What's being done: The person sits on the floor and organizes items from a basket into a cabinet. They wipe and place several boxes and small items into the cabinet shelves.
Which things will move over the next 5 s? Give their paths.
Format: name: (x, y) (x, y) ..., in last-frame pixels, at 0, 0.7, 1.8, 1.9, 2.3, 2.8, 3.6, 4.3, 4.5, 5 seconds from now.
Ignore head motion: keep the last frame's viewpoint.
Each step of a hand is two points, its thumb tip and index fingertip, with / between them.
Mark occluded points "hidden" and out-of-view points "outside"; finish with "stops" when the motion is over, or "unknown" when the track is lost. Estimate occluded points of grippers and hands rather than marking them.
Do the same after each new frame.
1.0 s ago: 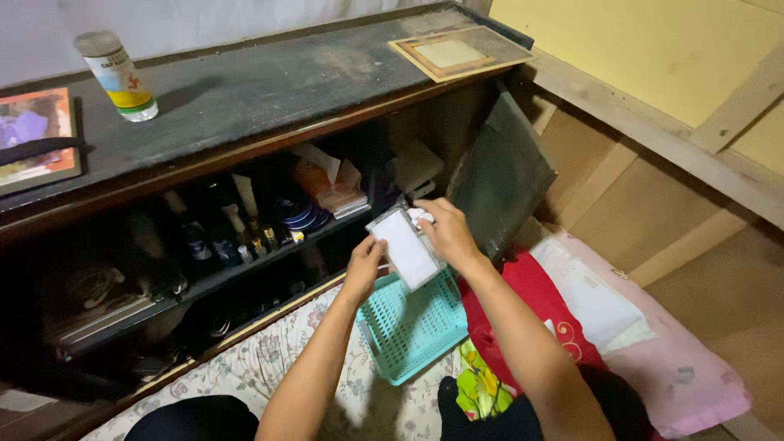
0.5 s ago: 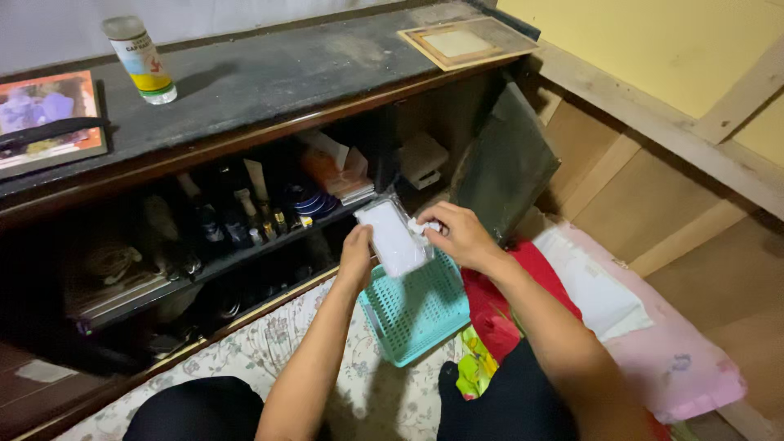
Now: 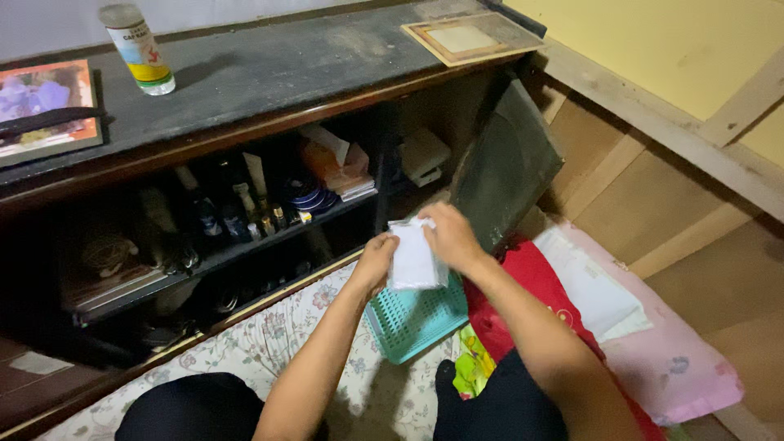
white flat box in clear plastic: (415, 255) (409, 234) (404, 241) (397, 237) (402, 235) (396, 237) (356, 205) (359, 166) (409, 193) (446, 176)
small crumpled white wipe: (426, 224) (440, 233) (425, 240) (426, 253) (435, 241) (424, 277) (400, 231) (407, 171) (456, 188) (440, 189)
left hand: (398, 237)/(405, 232) (388, 231)/(410, 245) (379, 222)/(388, 218) (372, 219)/(380, 214) (383, 220)/(386, 217) (371, 225)/(379, 217) (337, 204)/(341, 208) (324, 216)/(327, 206) (346, 217)/(351, 209) (381, 226)/(387, 222)
right hand: (425, 225)/(421, 215) (428, 236)/(428, 224) (431, 247)/(421, 235) (434, 260)/(423, 249) (433, 251)/(430, 238) (429, 277)/(423, 271) (388, 216)/(390, 227) (393, 162)/(397, 171) (441, 184)/(440, 189) (465, 176)/(464, 185)

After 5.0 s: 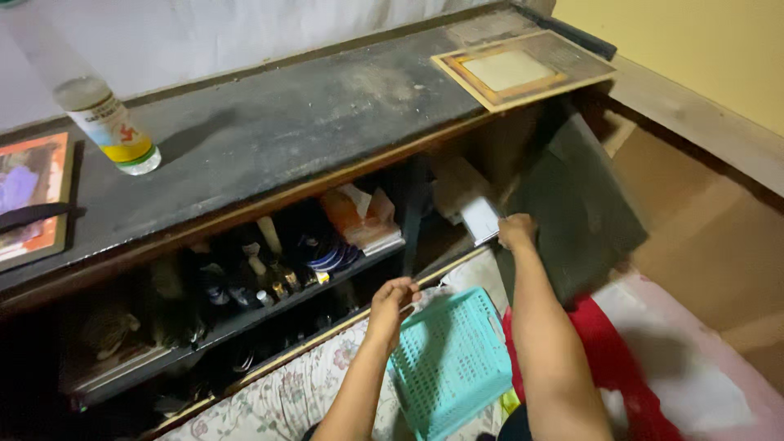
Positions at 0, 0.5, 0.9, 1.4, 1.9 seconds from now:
small crumpled white wipe: (472, 242) (460, 235) (445, 239) (347, 278) (331, 291)
left hand: (402, 288)/(410, 282) (375, 297)/(380, 291) (306, 315)/(308, 302) (223, 341)/(205, 318) (188, 391)/(174, 367)
right hand: (502, 220)/(501, 231) (453, 222)/(447, 221) (426, 236)/(426, 235) (345, 284)/(332, 258) (325, 296)/(313, 274)

